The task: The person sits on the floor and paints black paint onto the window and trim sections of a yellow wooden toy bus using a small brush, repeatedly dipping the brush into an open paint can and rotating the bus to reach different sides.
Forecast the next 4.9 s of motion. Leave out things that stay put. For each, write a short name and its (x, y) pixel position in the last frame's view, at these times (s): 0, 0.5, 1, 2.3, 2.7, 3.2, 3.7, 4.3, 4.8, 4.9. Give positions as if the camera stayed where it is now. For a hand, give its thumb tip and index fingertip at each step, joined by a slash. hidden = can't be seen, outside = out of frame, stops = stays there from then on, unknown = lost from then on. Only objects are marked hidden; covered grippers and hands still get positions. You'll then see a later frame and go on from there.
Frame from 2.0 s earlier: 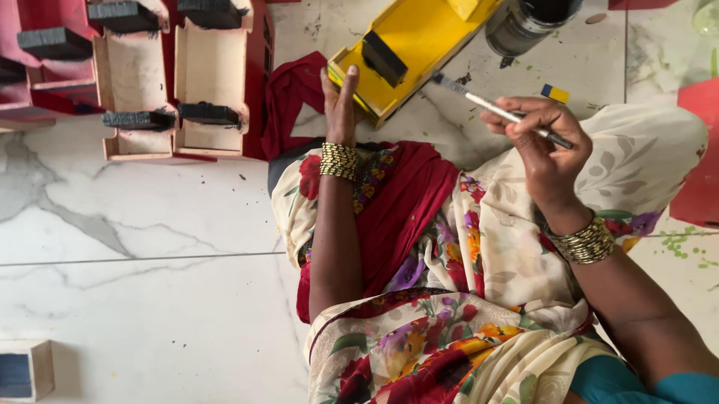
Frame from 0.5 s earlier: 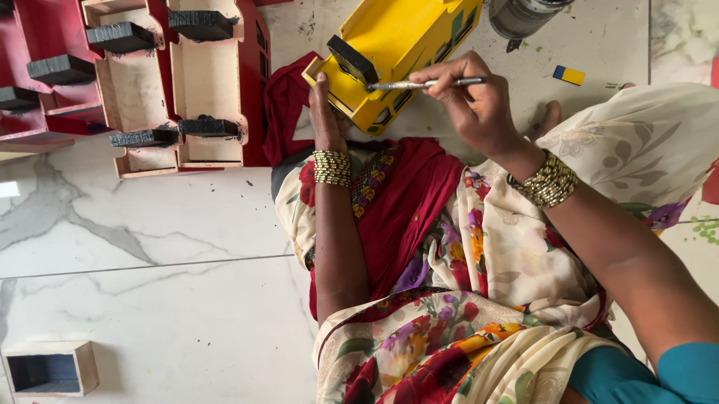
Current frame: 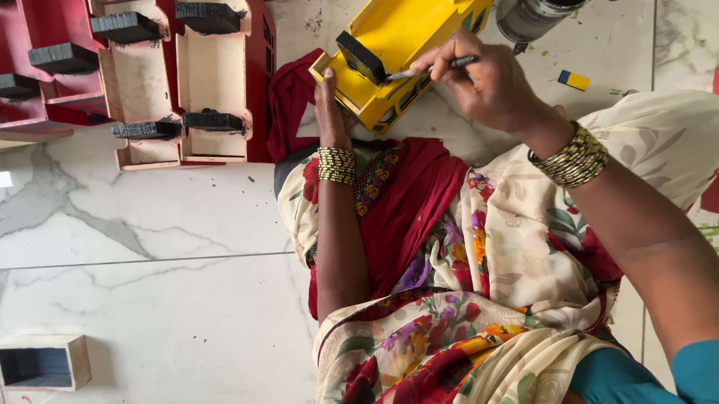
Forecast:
yellow wooden toy bus: (409, 39) (408, 41) (402, 47) (380, 104) (382, 103) (385, 104) (410, 74) (430, 54) (464, 31) (465, 25)
small paintbrush: (429, 68) (417, 73) (471, 34) (414, 111) (416, 109) (398, 107) (400, 120) (441, 92) (474, 6) (462, 2)
left hand: (327, 73)/(334, 75) (327, 72)/(333, 73) (322, 72)/(328, 70) (276, 116)/(289, 104) (279, 114)/(293, 103) (281, 112)/(295, 101) (300, 89)/(313, 79) (313, 70)/(321, 65) (367, 66)/(376, 46) (372, 63)/(378, 41)
right hand: (438, 70)/(443, 68) (432, 72)/(426, 70) (485, 26)/(488, 37) (415, 109)/(416, 111) (414, 104)/(421, 103) (406, 112)/(410, 113) (402, 123)/(401, 116) (447, 95)/(446, 95) (482, 14)/(490, 14) (471, 6)/(475, 9)

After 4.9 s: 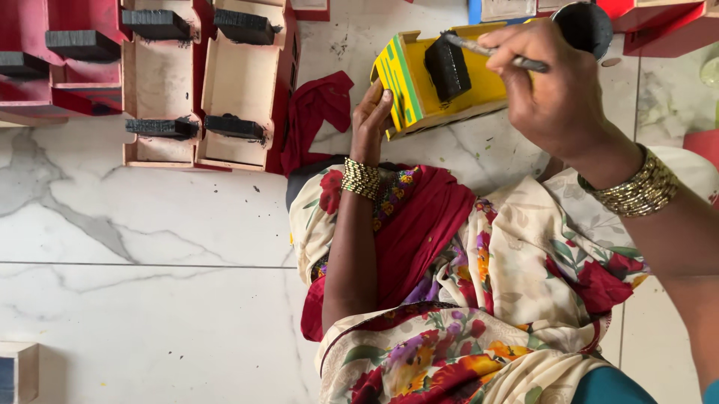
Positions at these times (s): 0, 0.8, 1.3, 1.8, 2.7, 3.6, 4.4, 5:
yellow wooden toy bus: (472, 70) (448, 71) (417, 80) (383, 81) (379, 90) (366, 73) (372, 33) (360, 44)
small paintbrush: (494, 52) (537, 87) (621, 86) (650, 51) (606, 61) (595, 64) (604, 68) (584, 68)
left hand: (387, 92)/(392, 72) (341, 80)/(366, 66) (344, 95)/(346, 94) (292, 108)/(306, 111) (309, 116)/(310, 122) (293, 29)/(288, 37) (402, 5)/outside (359, 15)/outside
right hand: (501, 56)/(507, 60) (544, 93)/(550, 93) (627, 88)/(644, 87) (656, 49)/(675, 48) (615, 62)/(633, 61) (605, 64)/(620, 65) (611, 68)/(627, 69) (588, 71)/(602, 71)

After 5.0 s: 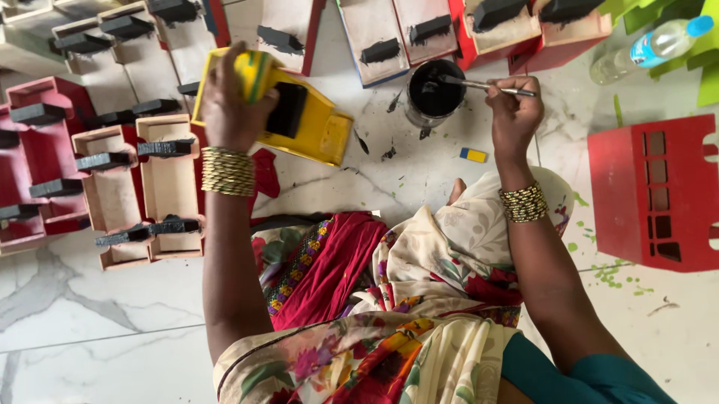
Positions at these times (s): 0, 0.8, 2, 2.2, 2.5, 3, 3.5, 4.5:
yellow wooden toy bus: (283, 112) (282, 116) (283, 100) (289, 99) (294, 97) (296, 97) (300, 101) (303, 103)
small paintbrush: (488, 86) (453, 94) (503, 78) (472, 82) (399, 108) (375, 132) (371, 137) (368, 137)
left hand: (272, 93)/(240, 45) (250, 80)/(224, 38) (269, 57)/(241, 23) (277, 51)/(248, 16) (293, 51)/(265, 17) (299, 53)/(270, 17) (307, 58)/(278, 20) (318, 62)/(290, 23)
right hand: (492, 88)/(504, 86) (451, 93)/(449, 93) (516, 82)/(525, 72) (490, 85)/(498, 77) (409, 108)/(416, 102) (386, 139)/(381, 140) (380, 140)/(377, 139) (374, 140)/(368, 139)

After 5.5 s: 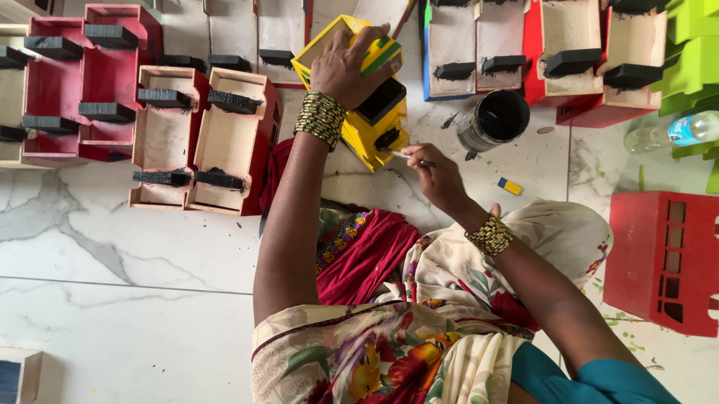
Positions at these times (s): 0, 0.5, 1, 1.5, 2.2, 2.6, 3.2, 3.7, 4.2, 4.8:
small paintbrush: (409, 157) (411, 156) (421, 143) (421, 136) (404, 163) (405, 157) (409, 166) (416, 158) (419, 141) (398, 161)
right hand: (418, 163)/(415, 162) (418, 159)/(417, 160) (427, 148)/(424, 147) (430, 140)/(426, 139) (404, 165)/(404, 164) (409, 158)/(407, 158) (417, 168)/(416, 168) (421, 160)/(420, 162) (428, 145)/(424, 144) (399, 163)/(400, 162)

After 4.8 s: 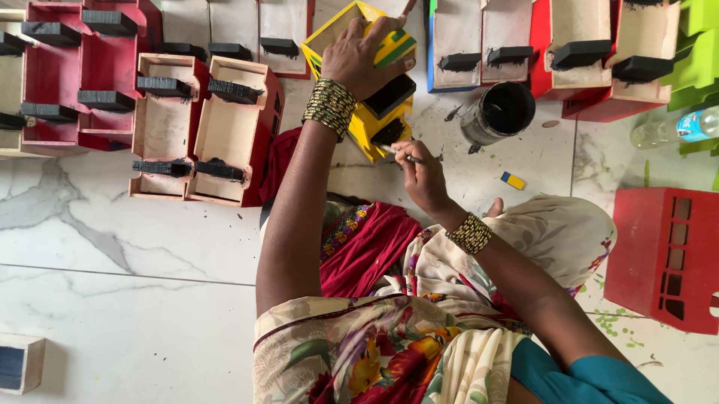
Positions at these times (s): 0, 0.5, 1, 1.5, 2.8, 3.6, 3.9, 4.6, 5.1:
small paintbrush: (400, 154) (417, 152) (435, 136) (433, 138) (424, 129) (414, 145) (424, 132) (405, 161) (430, 146)
right hand: (401, 156)/(402, 154) (426, 159)/(424, 159) (447, 142)/(443, 142) (442, 143)/(438, 146) (432, 133)/(429, 132) (421, 148)/(418, 146) (431, 136)/(429, 135) (412, 163)/(411, 163) (440, 150)/(436, 151)

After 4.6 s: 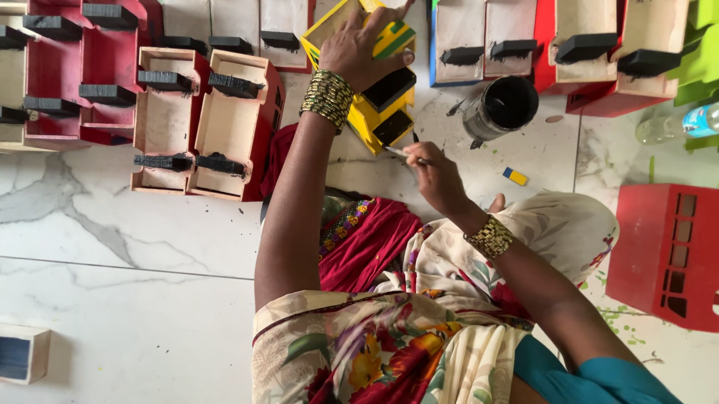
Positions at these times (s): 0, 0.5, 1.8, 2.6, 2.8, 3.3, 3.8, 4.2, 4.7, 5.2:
yellow wooden toy bus: (368, 84) (367, 83) (369, 82) (370, 83) (370, 84) (356, 73) (348, 73) stops
small paintbrush: (407, 156) (432, 141) (432, 142) (409, 151) (408, 153) (444, 134) (427, 140) (444, 115) (444, 126) (428, 134)
left hand: (411, 63)/(397, 16) (408, 60)/(393, 13) (408, 61)/(395, 13) (410, 62)/(399, 13) (411, 63)/(398, 15) (384, 30)/outside (341, 17)/outside (342, 21)/outside (339, 13)/outside (339, 14)/outside
right hand: (414, 159)/(413, 158) (442, 146)/(438, 146) (440, 145)/(436, 144) (415, 157)/(414, 154) (414, 158)/(412, 154) (448, 139)/(451, 141) (435, 142)/(443, 142) (451, 117)/(461, 118) (451, 132)/(459, 133) (438, 135)/(444, 137)

